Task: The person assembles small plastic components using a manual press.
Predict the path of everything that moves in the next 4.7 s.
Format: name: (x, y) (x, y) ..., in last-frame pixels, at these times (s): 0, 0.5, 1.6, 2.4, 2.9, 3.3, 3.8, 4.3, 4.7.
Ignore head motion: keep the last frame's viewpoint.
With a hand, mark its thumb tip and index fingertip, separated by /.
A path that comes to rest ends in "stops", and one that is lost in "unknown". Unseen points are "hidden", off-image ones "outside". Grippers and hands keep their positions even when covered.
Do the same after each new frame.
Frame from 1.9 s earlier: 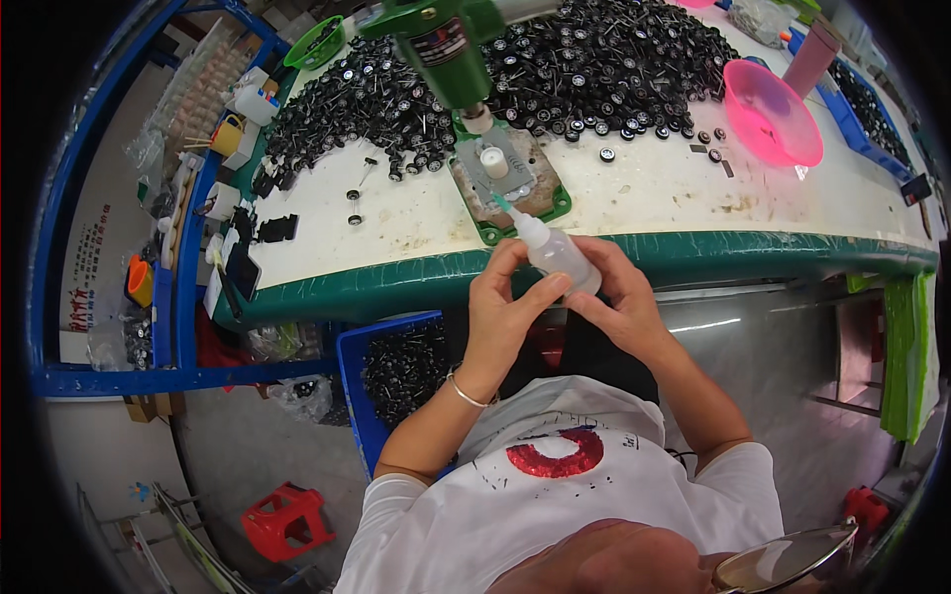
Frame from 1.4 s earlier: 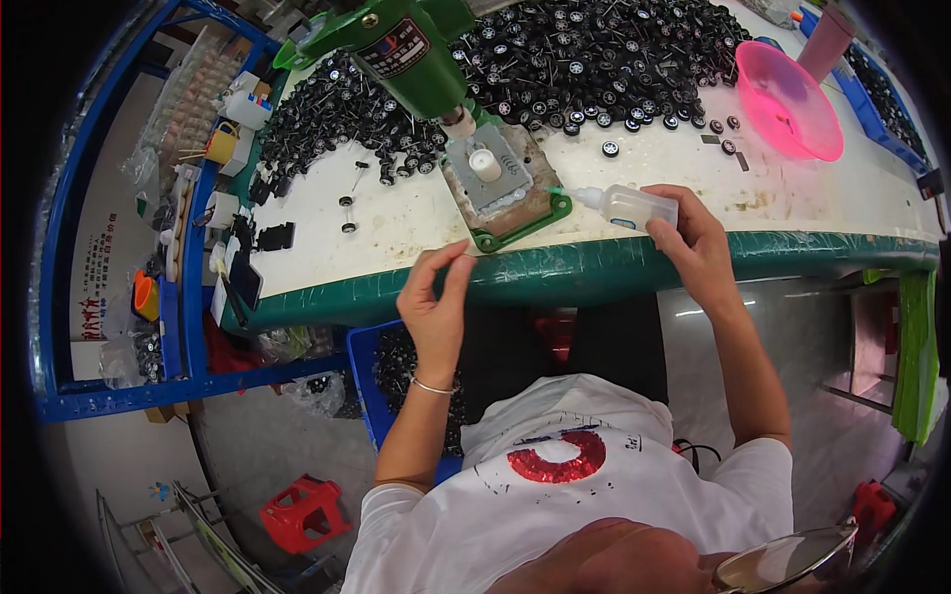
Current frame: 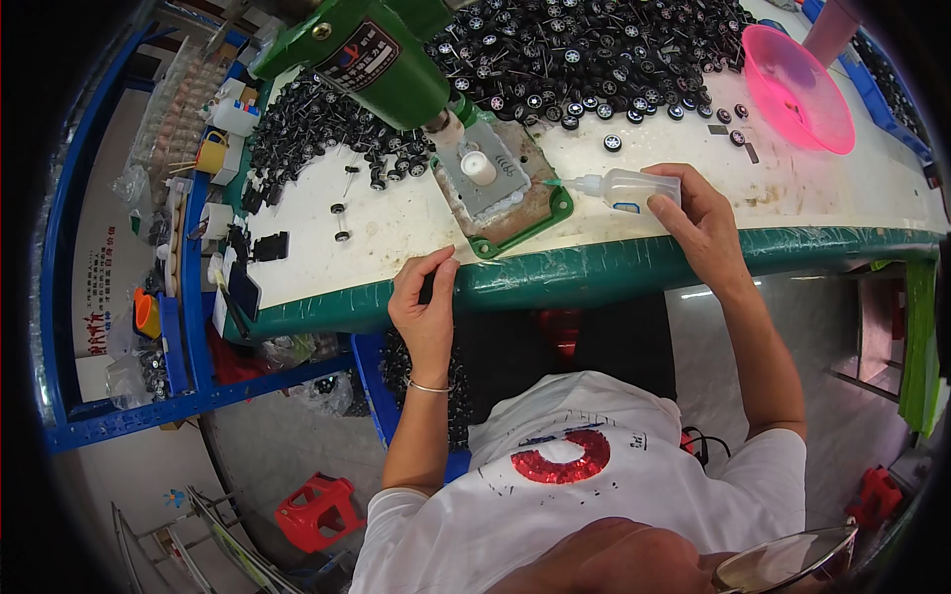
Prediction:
clear glue bottle with green nozzle: (636, 192) (655, 192) (637, 193) (636, 196) (634, 190) (633, 186) (628, 175) stops
right hand: (652, 200)/(647, 177) (673, 197)/(662, 178) (653, 197)/(647, 181) (650, 200)/(649, 183) (649, 193)/(645, 178) (647, 190)/(643, 175) (642, 177)/(640, 163) (640, 173)/(638, 158) (642, 172)/(639, 155)

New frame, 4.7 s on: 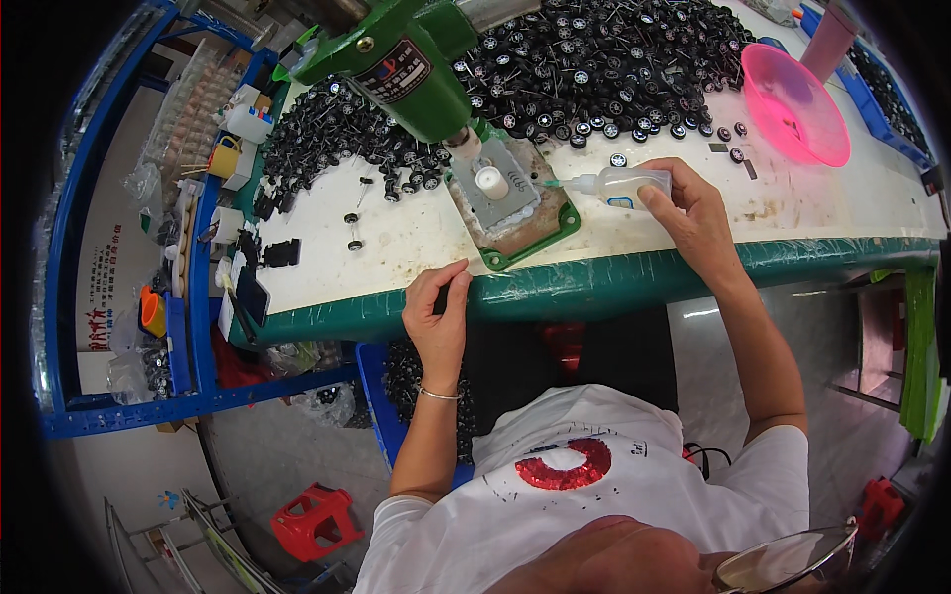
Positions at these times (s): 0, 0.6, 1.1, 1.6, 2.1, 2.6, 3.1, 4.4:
clear glue bottle with green nozzle: (629, 187) (619, 174) (615, 170) (616, 160) (611, 164) (605, 156) (606, 155) (592, 142)
right hand: (642, 190)/(640, 174) (630, 178)/(631, 161) (627, 175)/(627, 157) (627, 164)/(628, 146) (624, 166)/(625, 150) (616, 158)/(617, 140) (616, 156)/(618, 141) (602, 145)/(604, 130)

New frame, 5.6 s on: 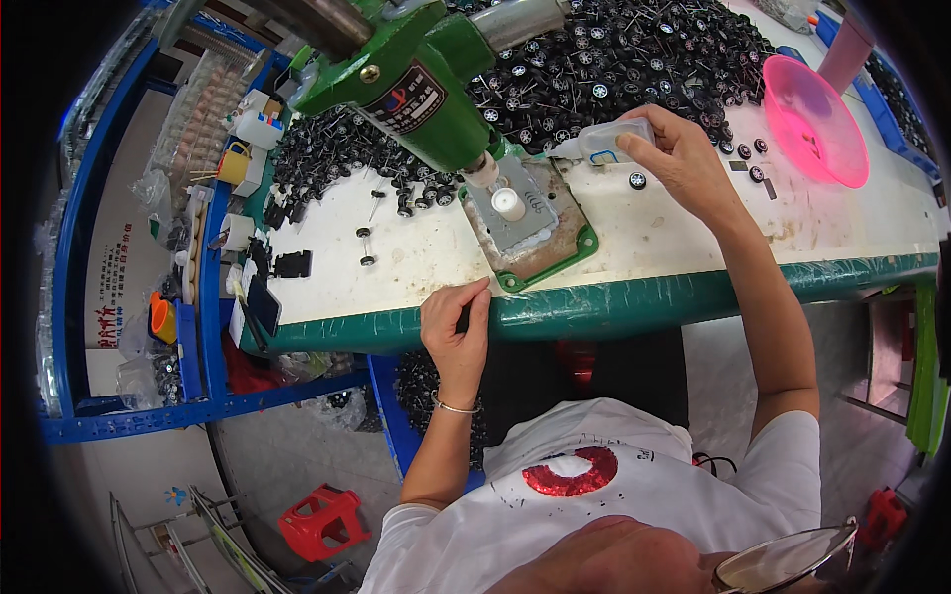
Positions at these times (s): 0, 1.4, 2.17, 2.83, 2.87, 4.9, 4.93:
clear glue bottle with green nozzle: (611, 143) (630, 165) (655, 237) (656, 252) (656, 252) (634, 271) (634, 271)
right hand: (623, 139)/(622, 131) (640, 168)/(641, 152) (667, 248)/(671, 220) (663, 264)/(673, 236) (663, 266)/(673, 237) (642, 286)/(651, 256) (642, 286)/(651, 256)

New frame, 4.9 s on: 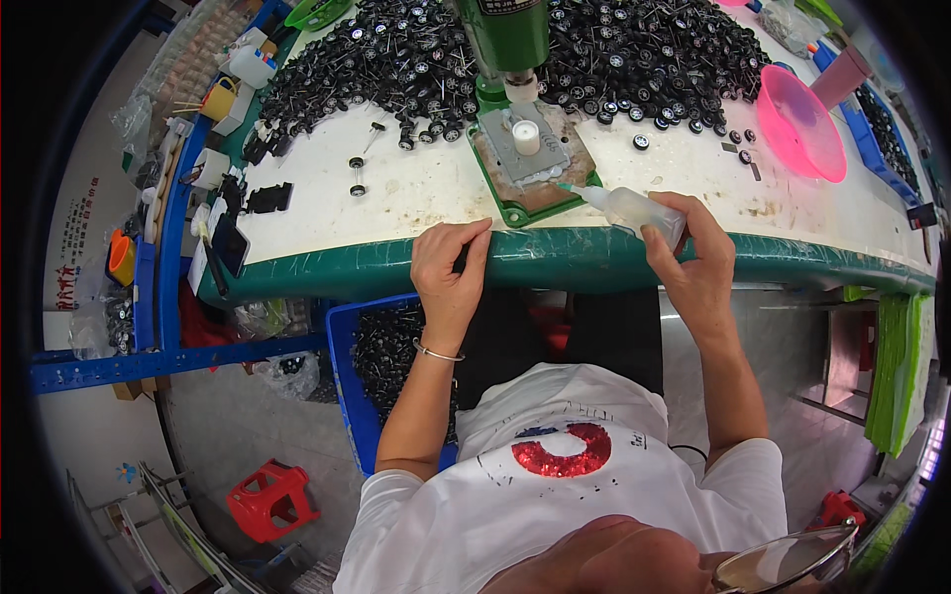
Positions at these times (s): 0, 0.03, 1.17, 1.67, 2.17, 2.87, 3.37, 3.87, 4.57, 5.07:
clear glue bottle with green nozzle: (640, 215) (640, 215) (625, 222) (625, 227) (624, 227) (607, 229) (635, 220) (540, 223) (216, 166) (218, 127)
right hand: (647, 230)/(658, 203) (647, 230)/(657, 203) (630, 239)/(642, 207) (629, 243)/(643, 211) (629, 242)/(642, 213) (615, 244)/(629, 214) (642, 237)/(654, 205) (599, 225)/(569, 196) (602, 213)/(607, 237) (609, 230)/(630, 254)

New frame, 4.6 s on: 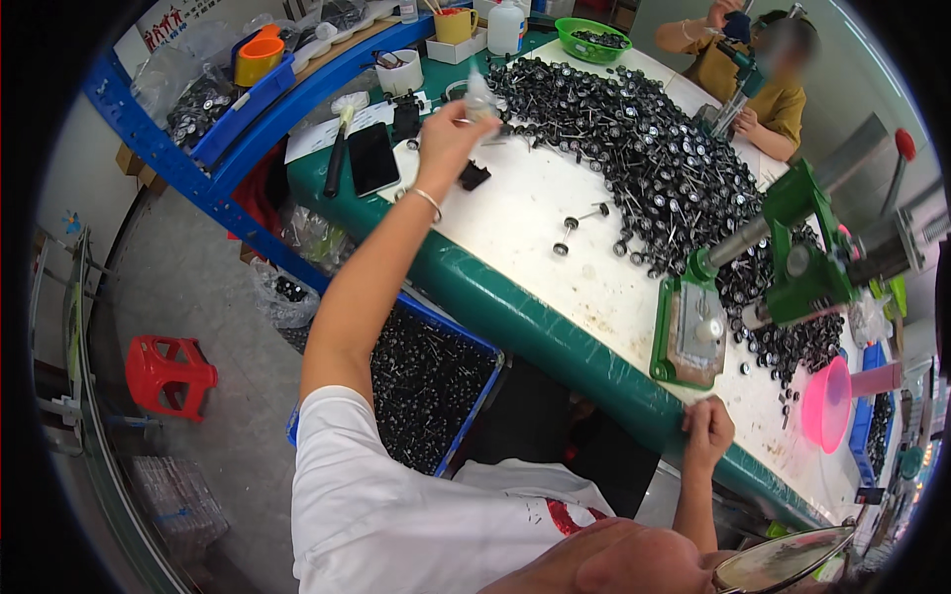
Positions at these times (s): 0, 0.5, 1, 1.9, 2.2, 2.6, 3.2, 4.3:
clear glue bottle with green nozzle: (480, 98) (448, 51) (438, 63) (469, 63) stops
metal axle with two black wheels: (566, 236) (566, 236) (566, 236) (563, 232) (548, 227) (552, 230) stops
small black plastic wheel: (747, 369) (747, 369) (747, 369) (747, 369) (747, 369) (743, 363) (747, 354) (707, 320)
metal axle with black wheel: hidden hidden hidden hidden hidden hidden (624, 252) (674, 276)
left hand: (499, 125)/(482, 115) (456, 65)/(437, 59) (447, 76)/(427, 74) (559, 226)/(542, 222) (543, 230)/(534, 224) (588, 235)/(591, 224) (633, 264)/(632, 257) (675, 291)/(679, 278)
right hand: (702, 402)/(690, 417) (694, 414)/(692, 436) (679, 414)/(689, 433) (671, 403)/(680, 419) (723, 395)/(724, 387) (739, 370)/(741, 364) (757, 356)/(750, 344) (714, 323)/(707, 309)

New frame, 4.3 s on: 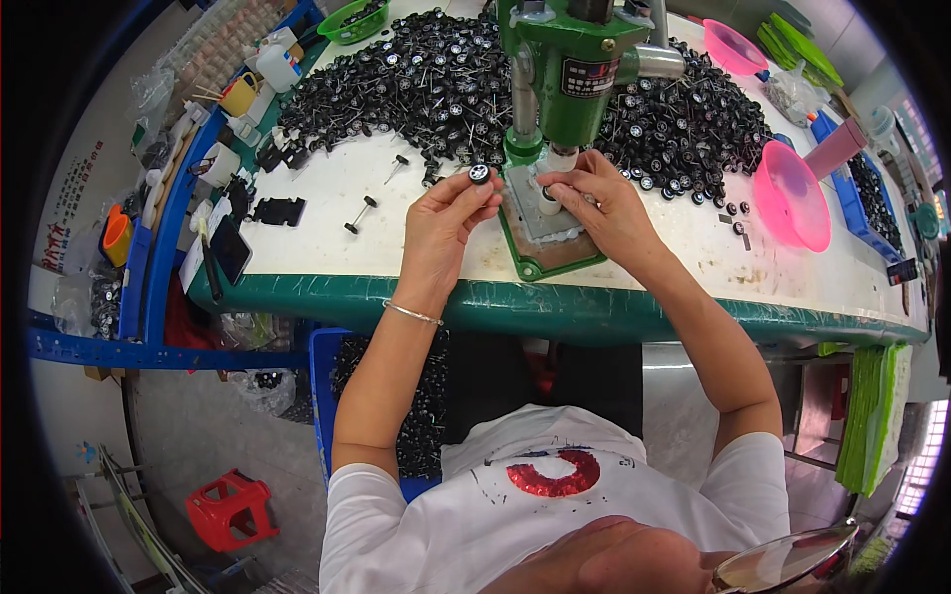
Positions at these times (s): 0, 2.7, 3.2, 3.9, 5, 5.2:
metal axle with black wheel: (478, 175) (558, 179) (520, 178) (470, 178) (391, 192) (391, 192)
press lever with red knob: (658, 21) hidden (714, 30) outside (658, 28) (658, 28)
metal axle with black wheel: hidden hidden hidden hidden (504, 181) (531, 180)
left hand: (486, 189)/(488, 173) (552, 184)/(554, 178) (554, 190)/(555, 182) (509, 171)/(506, 165) (502, 192)/(501, 180) (528, 192)/(528, 180)

